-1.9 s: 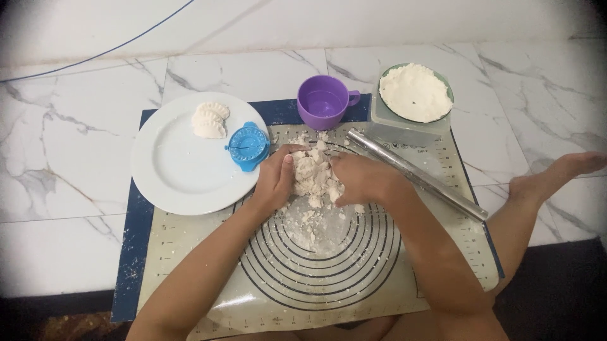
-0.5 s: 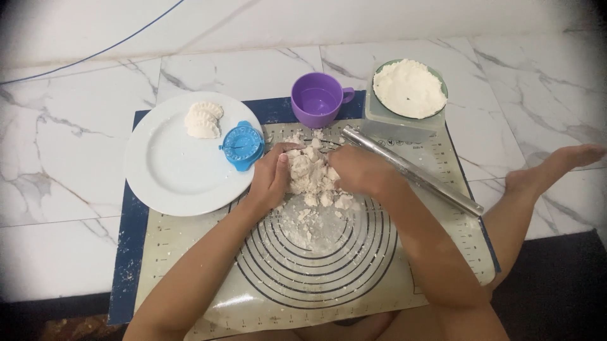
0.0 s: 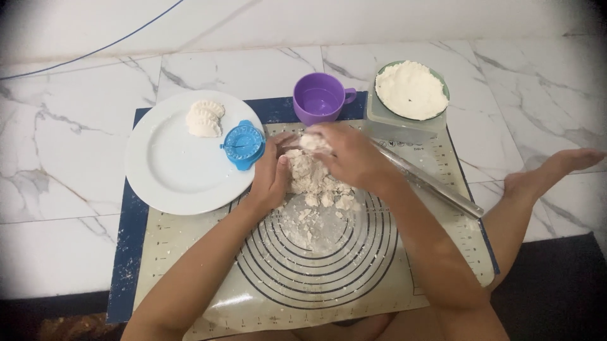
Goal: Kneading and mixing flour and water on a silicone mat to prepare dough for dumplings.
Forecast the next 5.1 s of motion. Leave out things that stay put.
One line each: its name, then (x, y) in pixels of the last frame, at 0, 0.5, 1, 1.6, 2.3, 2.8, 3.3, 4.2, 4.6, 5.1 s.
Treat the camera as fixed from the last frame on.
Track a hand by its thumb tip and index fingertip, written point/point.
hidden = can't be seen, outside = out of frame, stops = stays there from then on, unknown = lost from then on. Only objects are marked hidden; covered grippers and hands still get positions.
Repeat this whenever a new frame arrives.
crumbly white dough: (311, 169) (293, 161) (294, 163) (303, 181) (297, 174) (293, 159) (290, 172) (297, 173) (295, 167) (294, 164)
left hand: (283, 152)/(294, 134) (276, 160)/(288, 125) (276, 151)/(285, 128) (277, 141)/(285, 158) (273, 139)/(283, 155) (271, 142)/(285, 149) (274, 136)/(281, 150) (270, 143)/(280, 150) (276, 150)/(285, 139) (270, 145)/(288, 137)
right hand: (314, 154)/(312, 132) (282, 158)/(292, 128) (279, 150)/(287, 140) (282, 125)/(289, 145) (295, 127)/(292, 139) (288, 153)/(298, 135) (291, 125)/(297, 152) (290, 135)/(294, 131) (288, 207)/(302, 133) (288, 195)/(295, 137)

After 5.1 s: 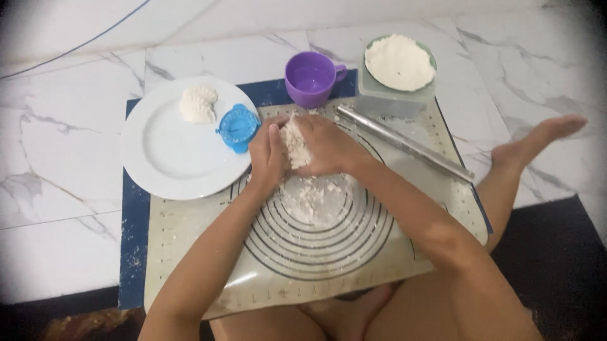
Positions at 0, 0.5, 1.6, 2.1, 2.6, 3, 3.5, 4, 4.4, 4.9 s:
crumbly white dough: (295, 145) (295, 143) (320, 144) (322, 144) (309, 147) (334, 139) (314, 153) (310, 155) (309, 155) (300, 148)
left hand: (272, 125)/(288, 118) (272, 125)/(286, 117) (296, 149)/(296, 125) (295, 133)/(281, 106) (347, 154)/(345, 126) (330, 146)/(317, 118) (290, 129)/(285, 115) (283, 127)/(294, 128) (277, 125)/(295, 126) (275, 130)/(277, 113)
right hand: (291, 176)/(294, 120) (298, 167)/(296, 126) (320, 126)/(324, 108) (301, 119)/(334, 100) (308, 130)/(324, 106) (341, 112)/(337, 100) (316, 116)/(328, 111) (313, 119)/(318, 129) (310, 121)/(317, 135) (300, 146)/(303, 114)

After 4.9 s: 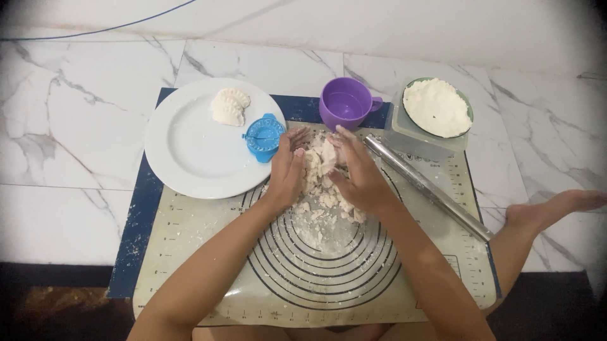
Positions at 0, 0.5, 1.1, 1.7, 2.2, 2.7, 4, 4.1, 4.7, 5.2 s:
crumbly white dough: (321, 169) (316, 165) (307, 177) (316, 182) (320, 189) (323, 191) (314, 175) (313, 174) (311, 162) (312, 164)
left hand: (300, 147)/(303, 128) (299, 173)/(301, 122) (291, 178)/(287, 120) (294, 144)/(300, 132) (301, 148)/(299, 126) (299, 149)/(298, 125) (299, 170)/(312, 125) (297, 170)/(312, 124) (300, 154)/(313, 126) (285, 140)/(314, 130)
right hand: (324, 168)/(330, 134) (318, 160)/(316, 124) (301, 155)/(312, 152) (322, 124)/(321, 160) (302, 135)/(315, 144) (302, 143)/(304, 144) (294, 201)/(320, 149) (296, 197)/(315, 153) (299, 176)/(318, 147) (307, 161)/(321, 164)

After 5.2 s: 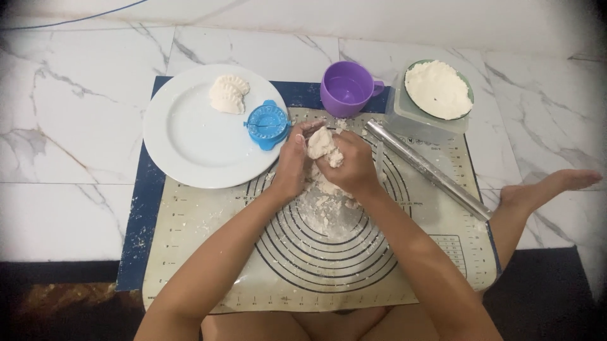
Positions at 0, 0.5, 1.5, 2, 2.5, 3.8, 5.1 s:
crumbly white dough: (322, 153) (322, 164) (330, 157) (335, 152) (333, 151) (340, 165) (270, 164)
left hand: (296, 130)/(323, 119) (303, 129)/(320, 121) (324, 137)/(319, 121) (324, 140)/(320, 122) (323, 141)/(317, 121) (287, 133)/(294, 119) (259, 125)/(264, 114)
right hand: (316, 151)/(330, 154) (349, 112)/(356, 131) (315, 188)/(338, 129) (328, 175)/(339, 130) (332, 169)/(340, 139) (342, 168)/(367, 136) (307, 149)/(321, 132)

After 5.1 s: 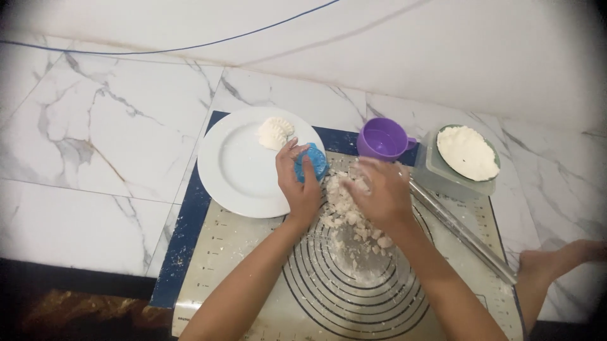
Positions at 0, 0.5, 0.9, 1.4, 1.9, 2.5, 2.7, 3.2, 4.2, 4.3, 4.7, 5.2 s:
white plate with dumplings and blue press: (261, 162) (262, 164) (263, 166) (310, 144) (350, 119) (339, 142) (335, 139) (340, 148) (248, 163) stops
silicone baking mat: (356, 258) (356, 258) (356, 258) (356, 258) (338, 250) (343, 251) (340, 248) (334, 246) (355, 240) (355, 240) (338, 237) (338, 235)
left hand: (303, 156)/(309, 147) (285, 160)/(286, 150) (287, 167)/(288, 160) (165, 151)/(161, 143) (240, 157)/(216, 152) (235, 147)/(224, 142) (237, 141)/(228, 138) (233, 141)/(217, 133) (189, 152)/(186, 149) stops
right hand: (341, 181)/(354, 165) (313, 135)/(322, 146) (309, 131)/(315, 138) (384, 128)/(378, 129) (447, 122)/(428, 120) (436, 131)/(412, 135) (441, 127)/(413, 130) (438, 138)/(411, 139) (392, 177)/(381, 161) (470, 159)/(466, 153) (471, 191)/(487, 182) (476, 179)/(476, 183)

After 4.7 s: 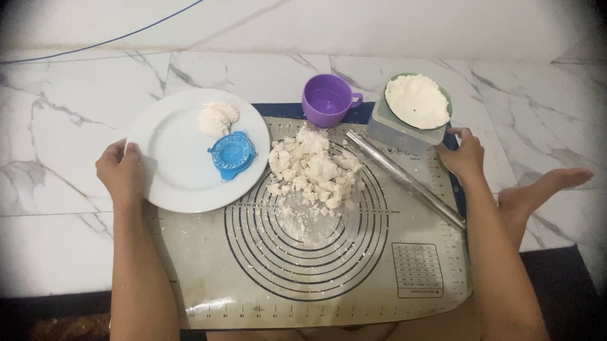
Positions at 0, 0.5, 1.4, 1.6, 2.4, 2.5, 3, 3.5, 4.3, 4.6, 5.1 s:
silicone baking mat: (305, 214) (303, 211) (309, 211) (313, 210) (321, 208) (313, 201) stops
purple plastic cup: (326, 99) (326, 99) (326, 99) (328, 90) (333, 85) (334, 89) (334, 96) stops
left hand: (130, 149)/(127, 143) (126, 150)/(125, 145) (325, 113)/(292, 66) (343, 116)/(304, 71) (351, 107)/(317, 69) (351, 113)/(320, 73) (310, 83)/(283, 76) (306, 99)/(274, 106) (317, 110)/(304, 104) (302, 131)/(287, 120) (306, 131)/(293, 124)
right hand: (436, 147)/(452, 135) (439, 134)/(440, 138) (431, 120)/(436, 117) (432, 114)/(434, 114) (446, 122)/(448, 127) (452, 128)/(452, 132) (477, 133)/(491, 125) (349, 140)/(351, 136) (312, 166)/(326, 137) (336, 151)/(349, 131) (350, 134)/(344, 127)

